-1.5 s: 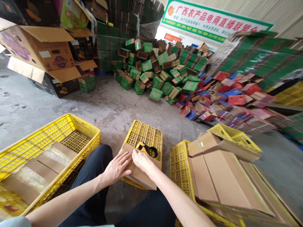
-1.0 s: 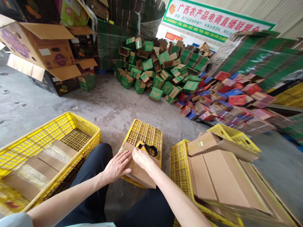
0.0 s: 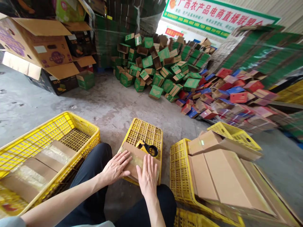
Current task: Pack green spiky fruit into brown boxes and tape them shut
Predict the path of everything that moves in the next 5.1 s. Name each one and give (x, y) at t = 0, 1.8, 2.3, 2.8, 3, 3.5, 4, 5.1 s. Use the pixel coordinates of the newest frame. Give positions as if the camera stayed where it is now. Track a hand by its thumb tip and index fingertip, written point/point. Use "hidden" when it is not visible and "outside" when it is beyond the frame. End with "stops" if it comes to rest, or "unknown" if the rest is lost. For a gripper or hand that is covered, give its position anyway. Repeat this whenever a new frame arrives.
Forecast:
taped brown cardboard box: (138, 164) (141, 166) (140, 164) (143, 167) (151, 166) stops
left hand: (131, 174)/(132, 156) (132, 163)/(133, 150) (128, 150)/(125, 138) (126, 152)/(123, 145) (131, 158)/(130, 153) (147, 185)/(151, 163) (144, 185)/(149, 164) (143, 184)/(148, 164)

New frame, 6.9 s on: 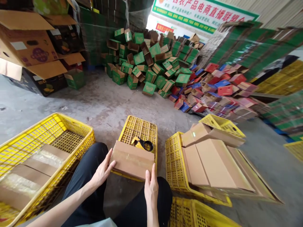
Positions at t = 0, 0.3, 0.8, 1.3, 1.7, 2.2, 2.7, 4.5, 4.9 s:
taped brown cardboard box: (133, 161) (133, 160) (133, 160) (133, 161) (134, 161) (134, 161) (134, 163) (146, 169) (147, 169)
left hand: (114, 160)/(113, 150) (119, 162)/(120, 149) (126, 165)/(129, 154) (127, 167)/(129, 154) (124, 161)/(124, 148) (123, 159)/(120, 145) (122, 160)/(119, 146) (139, 175)/(140, 153) (140, 174)/(142, 157)
right hand: (148, 171)/(154, 164) (141, 168)/(147, 159) (130, 163)/(131, 153) (131, 162)/(133, 153) (146, 167)/(152, 159) (149, 165)/(152, 160) (147, 178)/(152, 174) unknown

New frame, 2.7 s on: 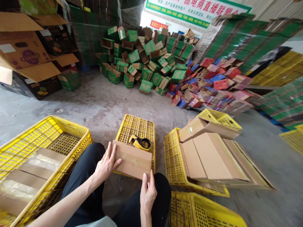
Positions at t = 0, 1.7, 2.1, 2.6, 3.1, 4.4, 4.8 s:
taped brown cardboard box: (132, 161) (143, 166) stops
left hand: (120, 158)/(116, 144) (135, 172)/(136, 150) (136, 171)/(138, 154) stops

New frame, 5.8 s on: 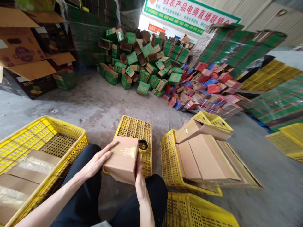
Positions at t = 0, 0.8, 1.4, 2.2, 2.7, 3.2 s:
taped brown cardboard box: (123, 159) (115, 154) (122, 165) (126, 165) stops
left hand: (111, 151)/(116, 141) (100, 138)/(103, 136) unknown
right hand: (140, 165)/(139, 154) (129, 162)/(136, 156) (137, 166)/(147, 159) (121, 166)/(124, 157) (124, 171)/(127, 160) (133, 181)/(142, 169)

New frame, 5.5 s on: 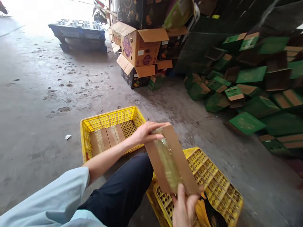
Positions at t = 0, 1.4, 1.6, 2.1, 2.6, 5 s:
taped brown cardboard box: (170, 161) (129, 133) (131, 131) (134, 132) (133, 135) hidden
left hand: (164, 136)/(165, 124) (133, 118)/(129, 116) (133, 116)/(131, 113) (133, 122)/(132, 118) (133, 127)/(132, 122) outside
right hand: (175, 176)/(194, 175) (124, 146)/(137, 133) (128, 144)/(136, 129) (132, 147)/(138, 131) (131, 148)/(135, 136) unknown

